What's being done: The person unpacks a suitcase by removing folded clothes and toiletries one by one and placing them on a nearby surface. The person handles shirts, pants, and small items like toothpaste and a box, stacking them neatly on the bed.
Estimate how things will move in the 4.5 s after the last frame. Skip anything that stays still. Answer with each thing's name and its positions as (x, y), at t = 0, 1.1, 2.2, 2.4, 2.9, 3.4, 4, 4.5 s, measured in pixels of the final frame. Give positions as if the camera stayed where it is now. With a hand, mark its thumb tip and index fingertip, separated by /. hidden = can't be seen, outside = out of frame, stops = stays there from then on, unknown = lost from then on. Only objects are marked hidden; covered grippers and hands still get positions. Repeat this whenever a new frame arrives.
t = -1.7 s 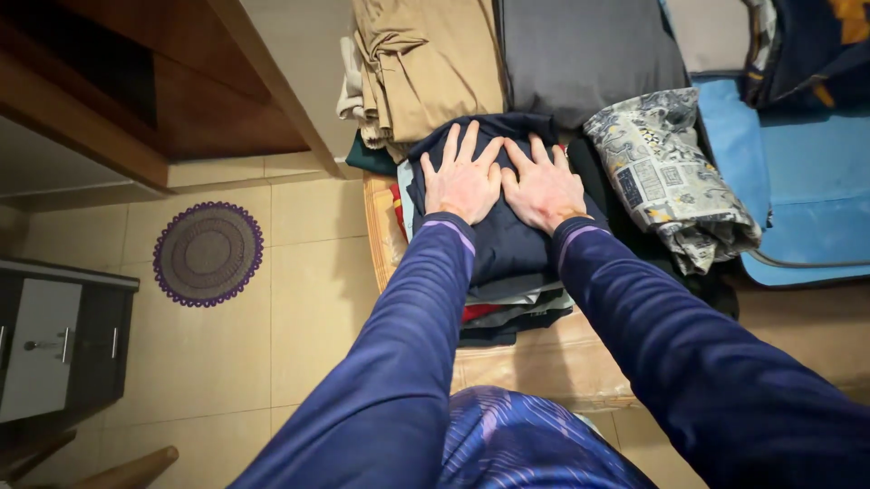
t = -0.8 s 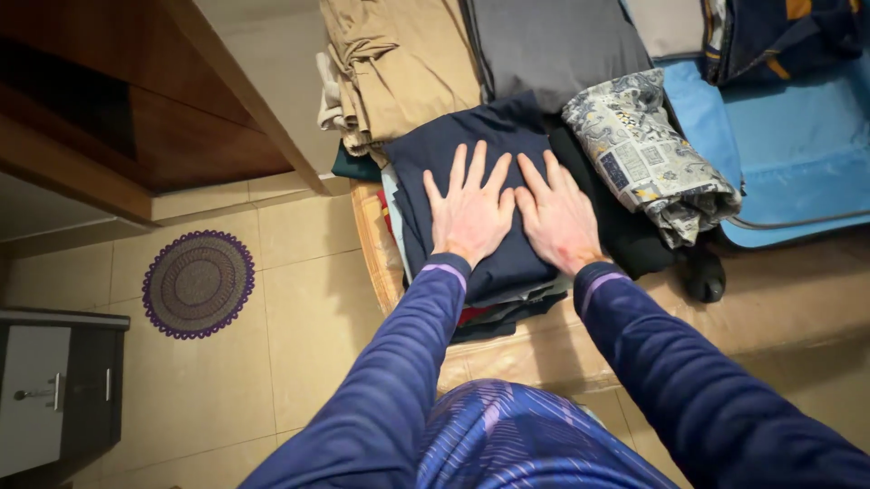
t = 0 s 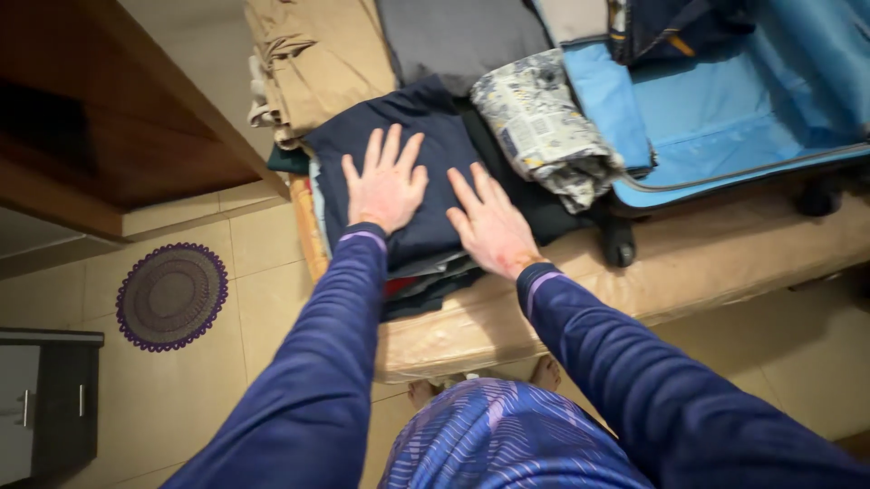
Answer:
folded light blue shirt bundle: (608, 102) (608, 102) (610, 99) (651, 110) (669, 131) (729, 91) (532, 107) (529, 119)
left hand: (419, 170)/(414, 133) (675, 105)/(682, 71) (626, 62)/(620, 33) (640, 106)/(614, 80) (645, 117)/(601, 148) (699, 62)/(661, 63) (513, 89)/(450, 63) (546, 74)/(544, 51)
right hand: (451, 213)/(453, 171) (693, 100)/(691, 96) (614, 115)/(611, 126) (658, 125)/(646, 136) (706, 123)/(682, 139) (777, 74)/(739, 88) (570, 114)/(567, 100) (510, 161)/(546, 92)

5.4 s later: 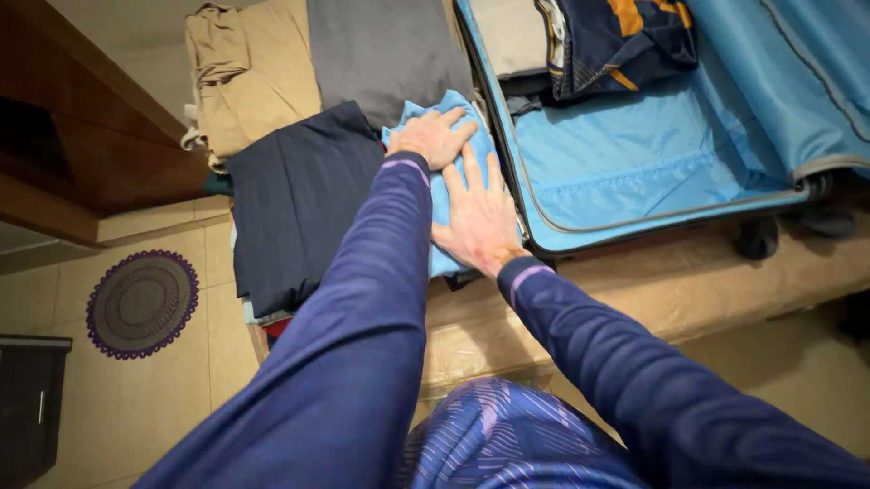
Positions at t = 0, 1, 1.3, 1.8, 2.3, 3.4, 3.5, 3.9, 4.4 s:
navy jersey with orange number: (621, 41) (621, 41) (621, 41) (633, 31) (620, 168) (486, 91) (442, 89) (288, 42) (287, 209)
left hand: (468, 133)/(469, 120) (590, 120)/(566, 95) (574, 113)/(529, 110) (585, 68)/(567, 81) (574, 201)/(550, 199) (426, 90)/(396, 32) (380, 86)/(352, 26) (217, 48)/outside (228, 233)/(206, 194)
right hand: (421, 225)/(446, 163) (660, 71)/(660, 77) (698, 51)/(677, 80) (667, 63)/(666, 70) (672, 162)/(663, 172) (544, 64)/(530, 34) (500, 58)/(486, 28) (336, 7)/outside (316, 182)/(311, 142)

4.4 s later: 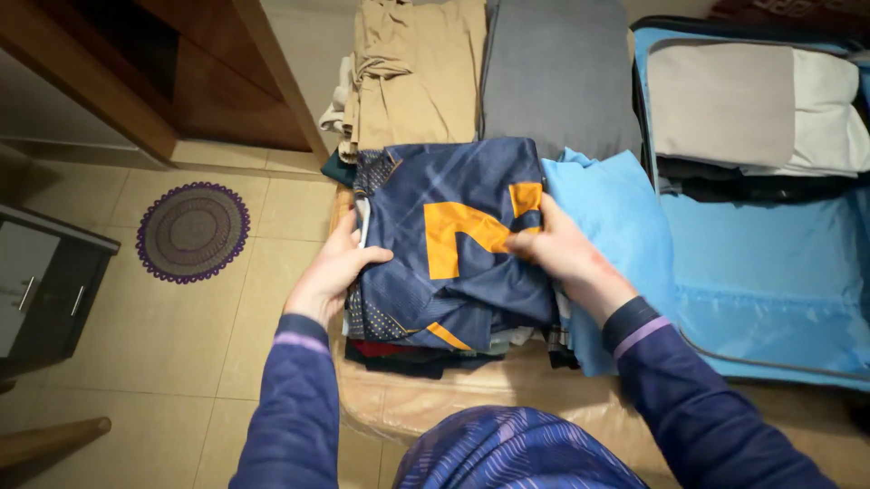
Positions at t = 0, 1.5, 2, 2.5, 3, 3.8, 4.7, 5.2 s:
folded light beige garment: (720, 106) (720, 106) (720, 106) (720, 106) (741, 112) (767, 179) (811, 197) (450, 26)
left hand: (393, 249)/(371, 193) (785, 180)/(792, 121) (785, 198)/(806, 147) (722, 208)/(781, 125) (710, 126)/(734, 110) (760, 221)/(749, 212) (717, 184)/(721, 186) outside
right hand: (505, 233)/(505, 186) outside/(817, 182) outside/(808, 220) (820, 181)/(750, 222) (795, 180)/(731, 216) (807, 194)/(741, 202) outside/(858, 181) outside

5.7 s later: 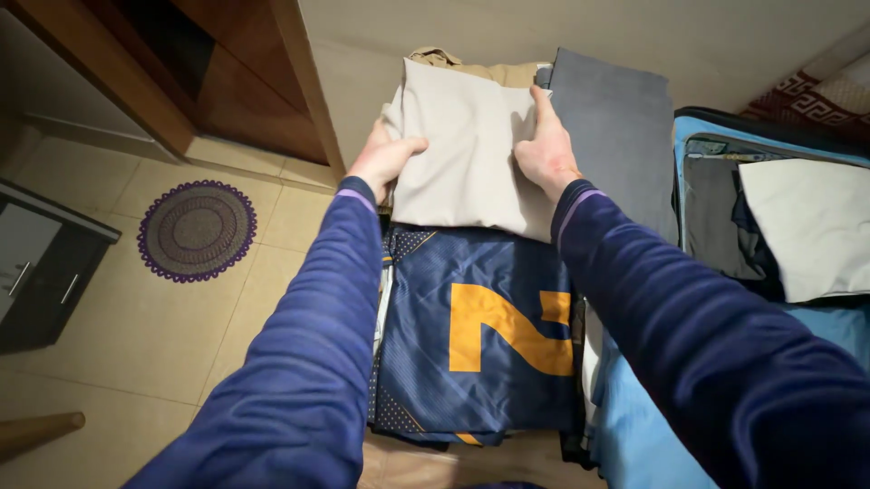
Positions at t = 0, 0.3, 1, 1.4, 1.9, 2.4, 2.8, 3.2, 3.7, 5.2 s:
folded white and dark clothes bundle: (809, 228) (809, 228) (809, 228) (809, 228) (775, 239) (768, 241) (743, 350) (759, 365) (734, 359) (724, 352)
folded dark gray garment: (714, 215) (714, 215) (714, 215) (714, 215) (714, 215) (714, 215) (710, 315) (745, 336) stops
left hand: (424, 137)/(402, 117) (426, 122)/(399, 70) (523, 135)/(509, 90) (757, 255)/(776, 194) (821, 349)/(857, 291) (834, 349)/(845, 306) (815, 392)/(804, 351) (796, 405)/(768, 346) (783, 396)/(730, 341) (847, 429)/(799, 359)
right hand: (526, 146)/(539, 88) (506, 132)/(528, 82) (562, 167)/(584, 139) (835, 299)/(795, 307) outside/(823, 319) (845, 308)/(820, 309) (822, 424)/(791, 423) (832, 449)/(781, 453) outside outside/(840, 418)

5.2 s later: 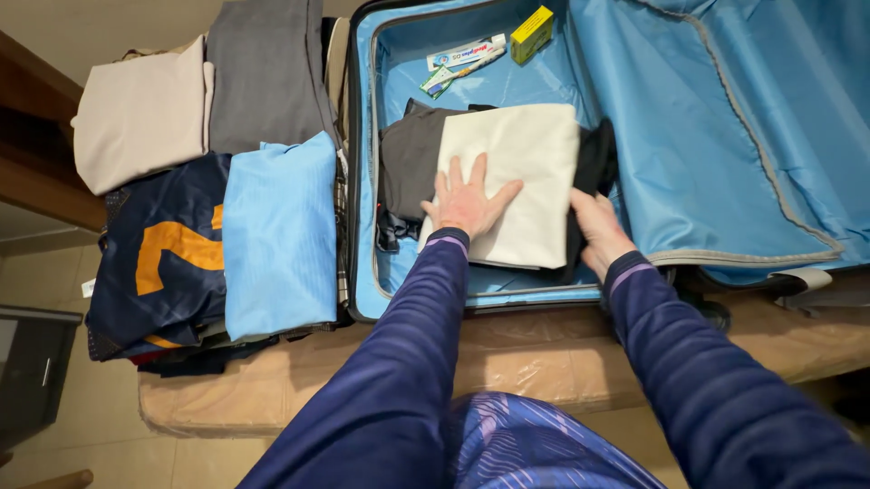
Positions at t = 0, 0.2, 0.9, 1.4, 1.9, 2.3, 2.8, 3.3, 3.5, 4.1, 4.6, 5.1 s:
folded white and dark clothes bundle: (510, 183) (510, 156) (250, 80) (177, 200) (146, 161) (107, 85) (270, 49) (250, 56) (250, 71) (248, 56) stops
folded dark gray garment: (411, 160) (411, 160) (411, 160) (411, 160) (411, 160) (411, 160) (411, 160) (411, 160) (411, 160) (411, 160) (411, 160) (437, 146)
folded black ribbed garment: hidden hidden (521, 134) (521, 134) (521, 134) (521, 134) (521, 134) (521, 134) (521, 134) (521, 134) (521, 134) (514, 170)
left hand: (522, 190)/(484, 155) (494, 151)/(478, 129) (197, 50)/(209, 30) (219, 189)/(177, 152) (65, 192)/(145, 186) (44, 107)/(88, 84) (229, 79)/(224, 75) (240, 42)/(221, 11) (241, 62)/(217, 30) (194, 92)/(167, 73) (325, 103)/(301, 55) (467, 198)/(454, 146)
right hand: (560, 187)/(553, 184) (521, 158)/(527, 134) (239, 64)/(231, 20) (211, 170)/(214, 187) (188, 138)/(185, 146) (157, 60)/(156, 64) (302, 61)/(325, 71) (248, 64)/outside (250, 78)/(269, 4) (224, 101)/(241, 30) (429, 158)/(467, 140) (524, 180)/(543, 184)

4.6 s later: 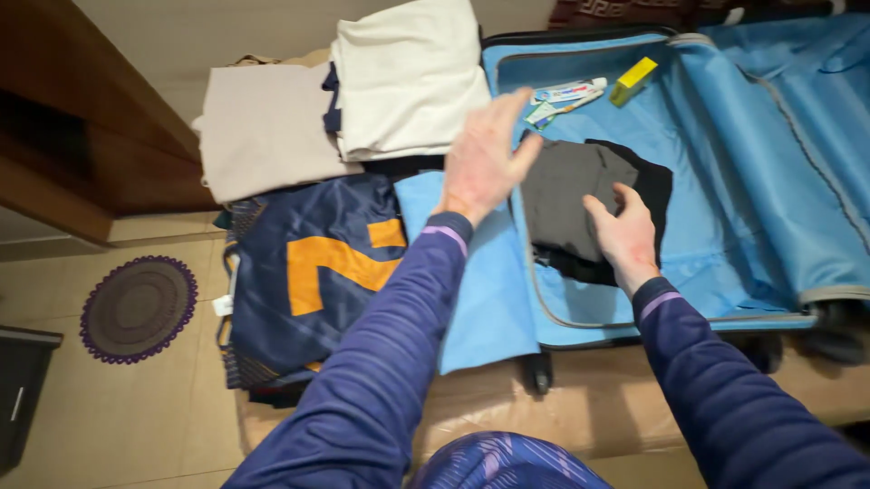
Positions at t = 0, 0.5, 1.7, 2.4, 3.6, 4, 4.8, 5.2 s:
folded dark gray garment: (571, 193) (578, 187) (627, 251) hidden hidden hidden hidden hidden
folded black ribbed garment: (644, 204) (624, 215) (722, 138) (616, 241) (245, 47) (255, 110) (257, 112) (246, 97)
left hand: (535, 141)/(523, 93) (608, 242)/(596, 190) (593, 195)/(575, 201) (602, 228)/(571, 226) (188, 47)/(225, 62) (226, 94)/(226, 86) (250, 67)/(226, 40) (312, 97)/(271, 45)
right hand: (587, 200)/(615, 186) (643, 227)/(649, 232) (781, 147)/(778, 105) (650, 230)/(631, 240) (275, 15)/(278, 24) (295, 91)/(307, 80) (239, 131)/(278, 74) (367, 147)/(396, 106)

